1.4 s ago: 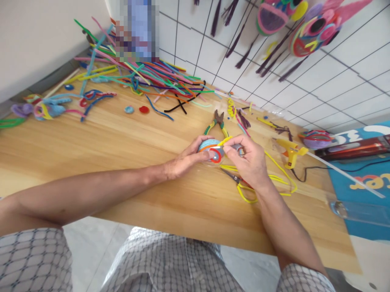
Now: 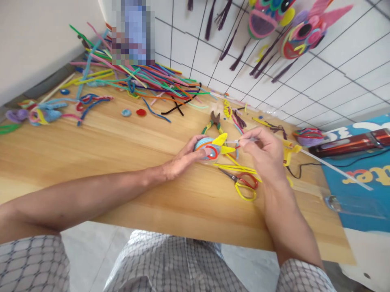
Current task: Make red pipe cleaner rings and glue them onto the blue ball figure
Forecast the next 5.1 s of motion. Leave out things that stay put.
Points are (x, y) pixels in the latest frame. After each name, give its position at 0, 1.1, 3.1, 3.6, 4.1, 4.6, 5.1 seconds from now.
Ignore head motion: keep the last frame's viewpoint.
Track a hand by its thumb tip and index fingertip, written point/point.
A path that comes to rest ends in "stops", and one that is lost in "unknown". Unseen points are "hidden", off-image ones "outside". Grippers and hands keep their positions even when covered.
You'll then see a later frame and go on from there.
red pipe cleaner ring: (210, 152) (214, 155) (217, 159) (214, 160) (216, 159) (217, 156) (216, 155)
right hand: (238, 140)/(239, 140) (211, 164)/(219, 149) (212, 166)/(215, 156) (211, 167)/(213, 156) (213, 167)/(216, 155) (215, 166)/(226, 151) (222, 163)/(223, 154)

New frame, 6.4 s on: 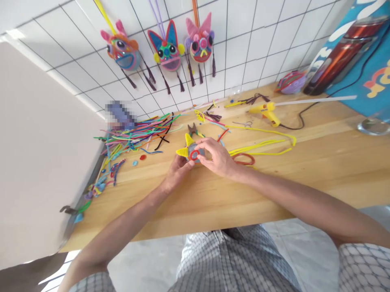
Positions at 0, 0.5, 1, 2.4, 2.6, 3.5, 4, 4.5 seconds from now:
red pipe cleaner ring: (195, 155) (195, 159) (196, 160) (193, 159) (190, 158) stops
right hand: (199, 155)/(196, 151) (199, 160)/(196, 153) (200, 161)/(196, 155) (202, 162)/(197, 148) (200, 162)/(196, 150) (200, 164)/(195, 150) (199, 164)/(194, 151) (206, 157)/(199, 151)

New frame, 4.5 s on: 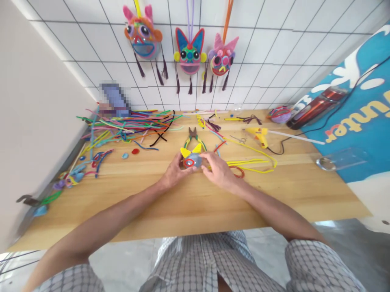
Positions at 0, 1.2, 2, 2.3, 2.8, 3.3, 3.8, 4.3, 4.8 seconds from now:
blue ball figure with yellow ears: (192, 159) (203, 157) (200, 155) (200, 155) (200, 155) (186, 145) (191, 147) (185, 141) (189, 142)
red pipe cleaner ring: (189, 162) (202, 159) (199, 156) (199, 156) (199, 156) (179, 145) (189, 146) (181, 140) (185, 141)
left hand: (197, 168)/(190, 156) (201, 167)/(197, 150) (151, 149)/(155, 149) (159, 155)/(162, 154) (167, 154)/(167, 152) (190, 152)/(179, 138) (198, 156)/(186, 142) (194, 148)/(181, 137) (196, 149)/(184, 137)
right hand: (205, 165)/(200, 158) (228, 153)/(228, 153) (244, 151)/(239, 153) (245, 150)/(239, 150) (238, 151)/(232, 150) (236, 152)/(230, 151) (231, 152)/(229, 152) (200, 161)/(201, 159) (197, 161)/(200, 161)

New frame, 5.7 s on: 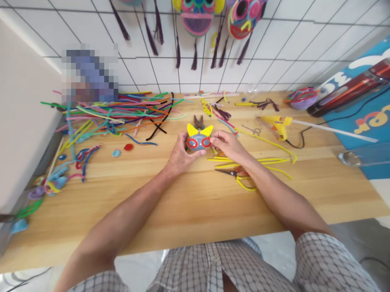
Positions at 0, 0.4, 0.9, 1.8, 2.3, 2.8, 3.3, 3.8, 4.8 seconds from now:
left hand: (205, 151)/(191, 133) (204, 149)/(193, 135) (203, 148)/(192, 135) (203, 149)/(194, 136) (204, 146)/(193, 137) (203, 145)/(194, 141) (203, 146)/(197, 140) (204, 147)/(197, 139) (209, 147)/(193, 136)
right hand: (207, 140)/(212, 143) (208, 141)/(211, 144) (208, 143)/(210, 143) (207, 143)/(208, 143) (205, 142)/(207, 141) (205, 143)/(208, 141) (204, 143)/(209, 141) (204, 143)/(209, 138) (210, 142)/(211, 135)

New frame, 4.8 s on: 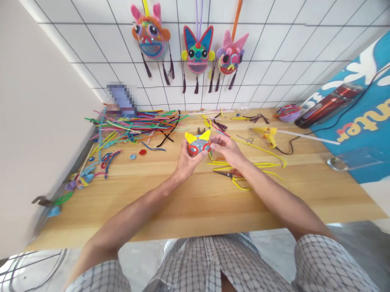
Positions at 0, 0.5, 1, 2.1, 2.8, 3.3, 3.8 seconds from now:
blue ball figure with yellow ears: (199, 145) (201, 151) (203, 152) stops
red pipe cleaner ring: (193, 150) (196, 155) (198, 156) (196, 154) (197, 155) (199, 155) (203, 155)
red pipe cleaner ring: (207, 148) (209, 154) (211, 155) (208, 155) (211, 154) (212, 155) (215, 153)
left hand: (207, 150)/(195, 142) (210, 156)/(199, 147) (212, 157)/(201, 148) (207, 157)/(202, 148) (212, 157)/(202, 147) (212, 157)/(202, 149) (214, 159)/(200, 141)
right hand: (208, 146)/(209, 142) (211, 151)/(213, 148) (212, 152)/(214, 150) (212, 153)/(214, 151) (212, 153)/(214, 151) (212, 153)/(216, 151) (212, 153)/(217, 151)

